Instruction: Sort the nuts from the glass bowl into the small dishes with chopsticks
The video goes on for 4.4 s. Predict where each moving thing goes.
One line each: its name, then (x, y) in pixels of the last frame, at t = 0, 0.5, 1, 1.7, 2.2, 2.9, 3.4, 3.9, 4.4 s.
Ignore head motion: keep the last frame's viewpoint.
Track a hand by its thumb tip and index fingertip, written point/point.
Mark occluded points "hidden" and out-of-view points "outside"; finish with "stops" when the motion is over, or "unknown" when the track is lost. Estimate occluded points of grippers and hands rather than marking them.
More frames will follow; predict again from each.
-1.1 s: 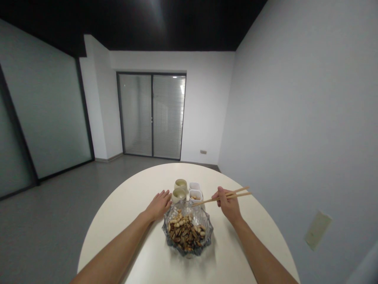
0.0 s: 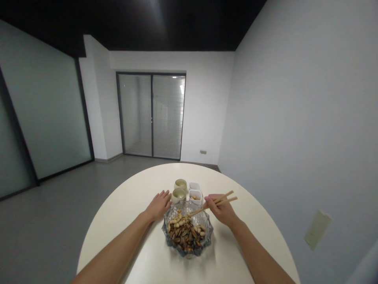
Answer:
pair of wooden chopsticks: (211, 205) (214, 203) (210, 206) (223, 195) (223, 194) (207, 206) (206, 212) (222, 196) (221, 196)
right hand: (205, 198)/(204, 210) (207, 195)/(205, 207) (203, 199)/(203, 211) (219, 186)/(212, 192) (218, 185)/(211, 191) (200, 199)/(198, 211) (195, 207)/(198, 217) (215, 188)/(209, 196) (213, 188)/(209, 196)

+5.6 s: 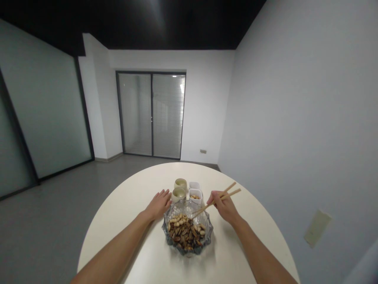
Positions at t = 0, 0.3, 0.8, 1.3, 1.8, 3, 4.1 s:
pair of wooden chopsticks: (216, 202) (215, 202) (214, 202) (215, 203) (216, 203) (224, 193) (212, 202)
right hand: (211, 191)/(207, 205) (210, 192)/(206, 206) (210, 192)/(207, 205) (209, 193)/(208, 207) (210, 193)/(208, 207) (222, 183)/(213, 191) (209, 191)/(204, 205)

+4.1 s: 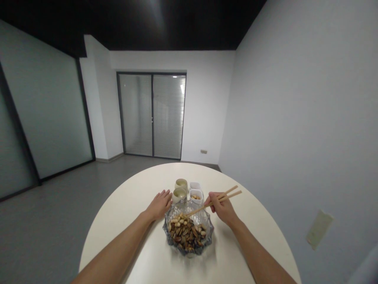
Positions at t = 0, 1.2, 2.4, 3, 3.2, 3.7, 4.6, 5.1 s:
pair of wooden chopsticks: (213, 203) (223, 194) (211, 205) (213, 204) (213, 204) (221, 196) (224, 192) (217, 201)
right hand: (209, 192)/(205, 206) (218, 185)/(212, 194) (205, 196)/(203, 208) (206, 195)/(204, 207) (206, 195)/(204, 207) (218, 187)/(212, 197) (221, 184)/(215, 189) (214, 190)/(207, 202)

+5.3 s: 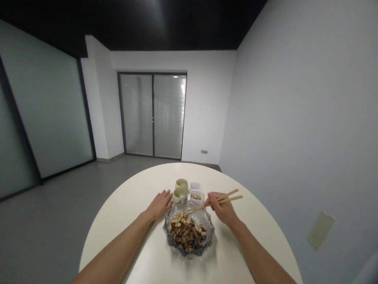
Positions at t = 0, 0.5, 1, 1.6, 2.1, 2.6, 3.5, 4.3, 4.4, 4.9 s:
pair of wooden chopsticks: (213, 204) (209, 204) (211, 202) (224, 194) (221, 199) (214, 203) (213, 204) (221, 191) (221, 192) (222, 202)
right hand: (208, 193)/(204, 206) (204, 194)/(200, 206) (209, 190)/(203, 203) (220, 185)/(213, 193) (216, 189)/(209, 200) (208, 194)/(204, 206) (207, 196)/(204, 209) (217, 184)/(211, 189) (218, 184)/(211, 188) (218, 188)/(214, 206)

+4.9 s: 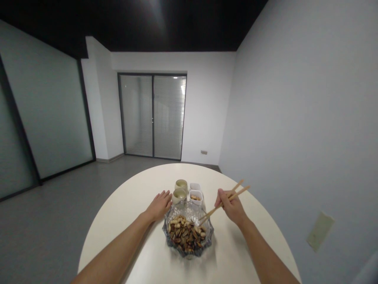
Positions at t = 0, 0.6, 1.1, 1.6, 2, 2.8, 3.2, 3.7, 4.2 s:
pair of wooden chopsticks: (223, 203) (223, 204) (222, 204) (224, 201) (226, 198) (221, 188) (222, 197) (210, 206) (209, 205)
right hand: (219, 189)/(216, 207) (217, 190)/(216, 209) (216, 190)/(214, 207) (220, 187)/(216, 203) (223, 186)/(216, 200) (218, 181)/(211, 187) (219, 187)/(211, 200) (204, 198)/(201, 211) (200, 201)/(201, 209)

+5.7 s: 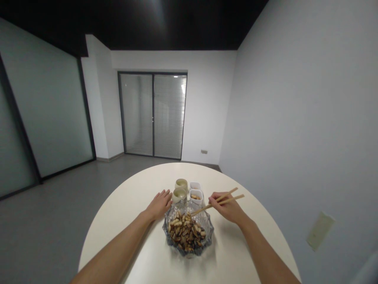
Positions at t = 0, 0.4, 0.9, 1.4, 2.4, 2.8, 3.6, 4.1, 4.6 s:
pair of wooden chopsticks: (216, 204) (214, 204) (212, 204) (211, 205) (212, 204) (213, 203) (223, 197) (222, 199) (214, 205)
right hand: (209, 198)/(211, 207) (207, 198)/(209, 208) (204, 200)/(205, 208) (202, 202)/(205, 209) (206, 197)/(209, 209) (207, 195)/(210, 208) (219, 187)/(217, 197) (217, 188)/(214, 200) (210, 193)/(211, 207)

